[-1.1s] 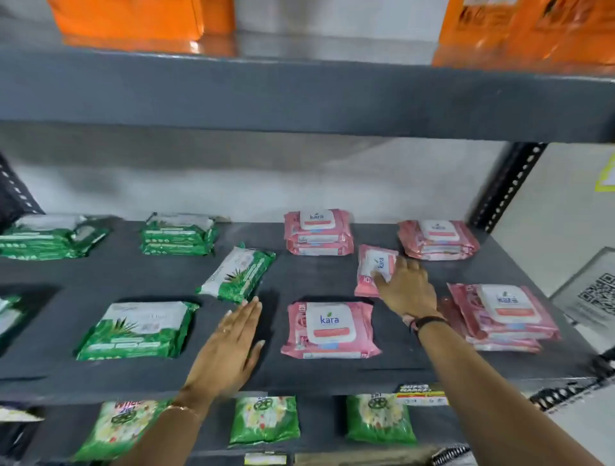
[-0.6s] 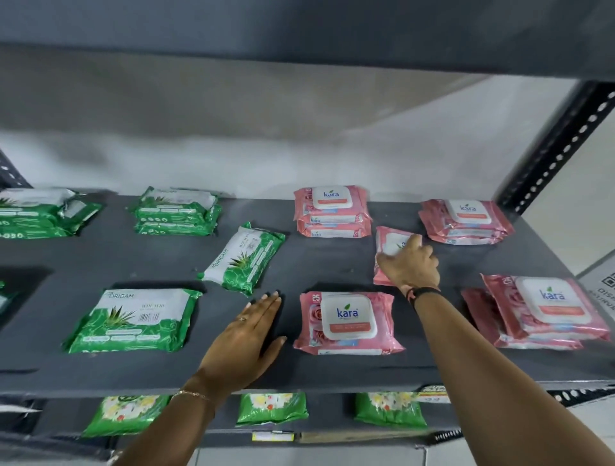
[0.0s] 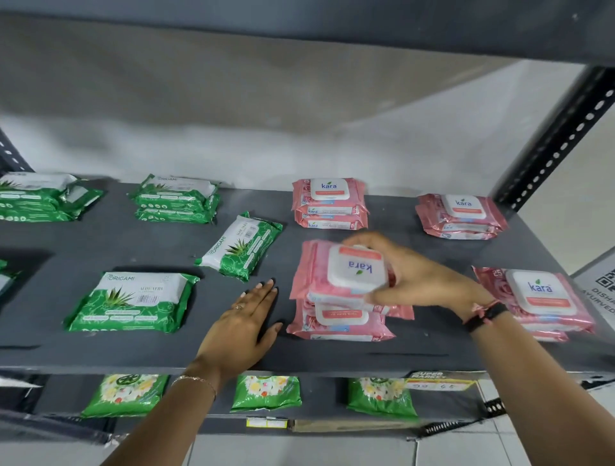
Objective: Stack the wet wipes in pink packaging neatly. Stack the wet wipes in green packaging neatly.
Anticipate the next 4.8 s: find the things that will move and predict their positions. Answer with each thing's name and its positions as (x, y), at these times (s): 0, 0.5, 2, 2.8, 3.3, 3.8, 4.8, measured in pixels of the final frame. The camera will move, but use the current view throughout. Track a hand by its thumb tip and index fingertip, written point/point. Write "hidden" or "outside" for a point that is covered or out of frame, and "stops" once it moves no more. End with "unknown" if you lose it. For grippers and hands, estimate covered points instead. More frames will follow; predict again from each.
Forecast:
pink Kara wet wipes pack: (348, 276) (341, 297) (337, 297) (329, 297) stops
green Origami wet wipes pack: (240, 246) (240, 246) (240, 246) (240, 246) (235, 240) (236, 228) (111, 291)
left hand: (284, 315)/(271, 292) (284, 316)/(271, 291) (280, 323)/(271, 292) (209, 317)/(198, 290) (76, 331)/(76, 285) (82, 326)/(91, 286) (83, 324)/(88, 292)
right hand: (367, 299)/(344, 244) (340, 306)/(315, 277) (337, 321)/(332, 262) (277, 275)/(287, 235) (202, 235)/(259, 222) (215, 232)/(256, 216) (118, 279)/(101, 266)

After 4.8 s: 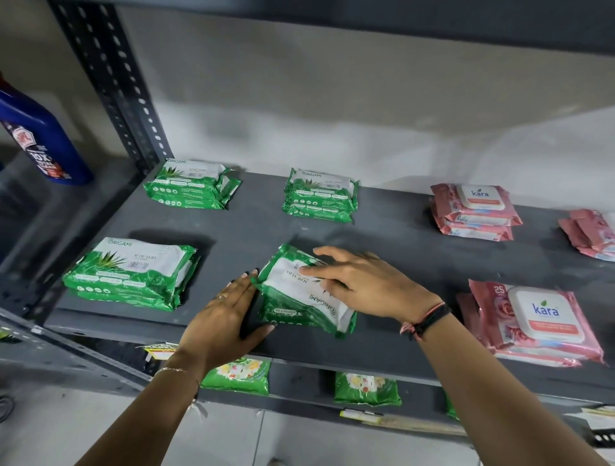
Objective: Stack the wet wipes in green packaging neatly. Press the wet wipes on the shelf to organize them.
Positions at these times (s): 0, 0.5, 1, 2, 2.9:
left hand: (277, 317)/(255, 282) (276, 319)/(258, 276) (276, 318)/(256, 280) (266, 286)/(263, 243) (350, 268)/(317, 248)
right hand: (319, 279)/(296, 263) (354, 273)/(284, 265) (321, 314)/(308, 247) (400, 281)/(416, 237) (514, 296)/(491, 269)

